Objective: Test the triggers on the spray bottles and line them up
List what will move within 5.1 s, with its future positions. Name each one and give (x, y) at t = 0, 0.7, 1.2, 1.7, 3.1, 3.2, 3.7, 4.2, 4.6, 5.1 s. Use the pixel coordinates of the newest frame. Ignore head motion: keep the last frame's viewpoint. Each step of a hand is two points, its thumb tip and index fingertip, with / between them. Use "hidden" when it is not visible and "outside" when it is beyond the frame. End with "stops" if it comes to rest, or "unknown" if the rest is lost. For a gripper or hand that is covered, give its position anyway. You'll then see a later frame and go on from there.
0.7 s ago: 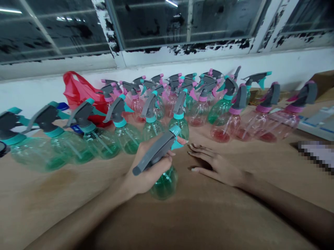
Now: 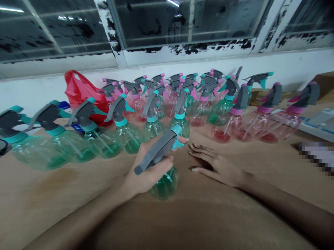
green spray bottle: (163, 171) (163, 170) (164, 171) (164, 170) (163, 170) (163, 170) (164, 170) (176, 164) (220, 145) (211, 128)
left hand: (170, 157)/(184, 140) (169, 159)/(184, 142) (171, 158)/(184, 145) (171, 154)/(176, 157) (170, 154)/(173, 153) (170, 156)/(178, 152) (173, 151)/(177, 153) (181, 146)/(186, 145) (235, 129)/(235, 117) (206, 159)/(202, 142)
right hand: (197, 171)/(189, 153) (197, 171)/(189, 153) (197, 171)/(189, 153) (197, 171)/(189, 153) (197, 172)/(189, 153) (197, 171)/(189, 153) (197, 171)/(189, 152) (200, 176)/(192, 149) (216, 170)/(217, 139) (208, 138)/(214, 123)

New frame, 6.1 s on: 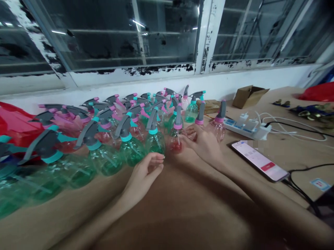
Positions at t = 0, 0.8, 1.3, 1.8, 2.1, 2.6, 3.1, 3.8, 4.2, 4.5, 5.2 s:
pink spray bottle: (176, 135) (180, 148) (143, 208) (111, 217) (114, 213) (113, 216) (113, 212) stops
left hand: (161, 164)/(163, 160) (173, 157)/(170, 150) (151, 186)/(152, 166) (118, 197)/(132, 173) (121, 194)/(130, 175) (120, 197)/(129, 186) (120, 192)/(127, 177) (122, 189)/(124, 186) (122, 189)/(124, 188) (122, 189)/(128, 186) (120, 190)/(129, 176)
right hand: (182, 136)/(186, 132) (177, 153)/(186, 143) outside/(147, 191) (156, 193)/(152, 173) (157, 193)/(154, 171) (158, 195)/(155, 172) stops

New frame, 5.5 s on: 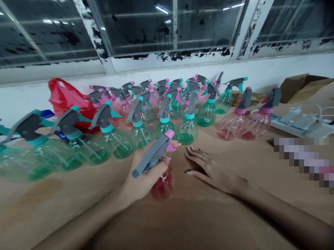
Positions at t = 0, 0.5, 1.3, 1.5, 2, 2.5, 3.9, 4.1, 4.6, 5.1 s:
left hand: (166, 158)/(170, 161) (166, 158)/(169, 161) (166, 159)/(170, 155) (165, 161)/(173, 156) (167, 156)/(169, 157) (166, 156)/(168, 159) (167, 162)/(172, 159) (166, 163)/(171, 162) (168, 157)/(172, 152) (167, 157)/(171, 159)

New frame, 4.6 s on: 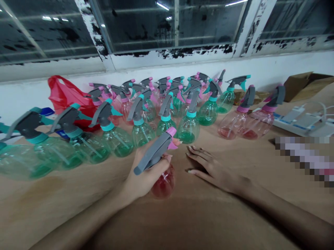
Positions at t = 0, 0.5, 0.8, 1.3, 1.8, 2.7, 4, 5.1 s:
pink spray bottle: (162, 172) (162, 172) (162, 172) (162, 172) (161, 172) (185, 170) (212, 120) (213, 123)
pink spray bottle: (235, 119) (235, 119) (235, 119) (235, 119) (235, 119) (235, 119) (235, 119) (239, 125)
left hand: (169, 156)/(174, 150) (168, 155)/(172, 158) (169, 155)/(174, 151) (168, 157)/(168, 158) (167, 155)/(172, 151) (205, 154)/(201, 140) (202, 170)/(207, 158) (215, 163)/(222, 158)
right hand: (193, 174)/(186, 155) (193, 174)/(186, 155) (193, 174)/(186, 155) (193, 174)/(186, 155) (193, 174)/(186, 155) (199, 191)/(191, 155) (207, 127)/(217, 110) (239, 122)/(248, 118)

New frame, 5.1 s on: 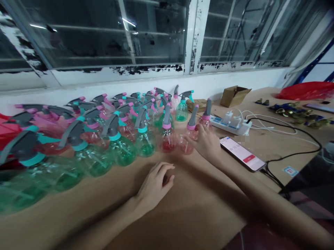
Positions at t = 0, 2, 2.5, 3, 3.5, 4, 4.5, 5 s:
pink spray bottle: (189, 135) hidden (77, 228) (79, 222) (81, 222) (82, 221) (83, 220) (80, 222)
right hand: (186, 134)/(194, 130) (144, 195)/(140, 178) (145, 196)/(140, 178) stops

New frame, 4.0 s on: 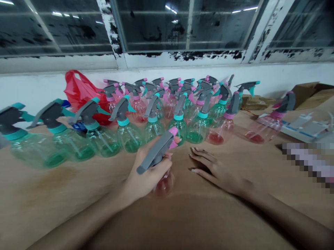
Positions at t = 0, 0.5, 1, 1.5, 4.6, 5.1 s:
left hand: (167, 158)/(171, 156) (166, 158)/(170, 156) (167, 157)/(170, 156) (167, 157)/(167, 157) (177, 178)/(181, 142) unknown

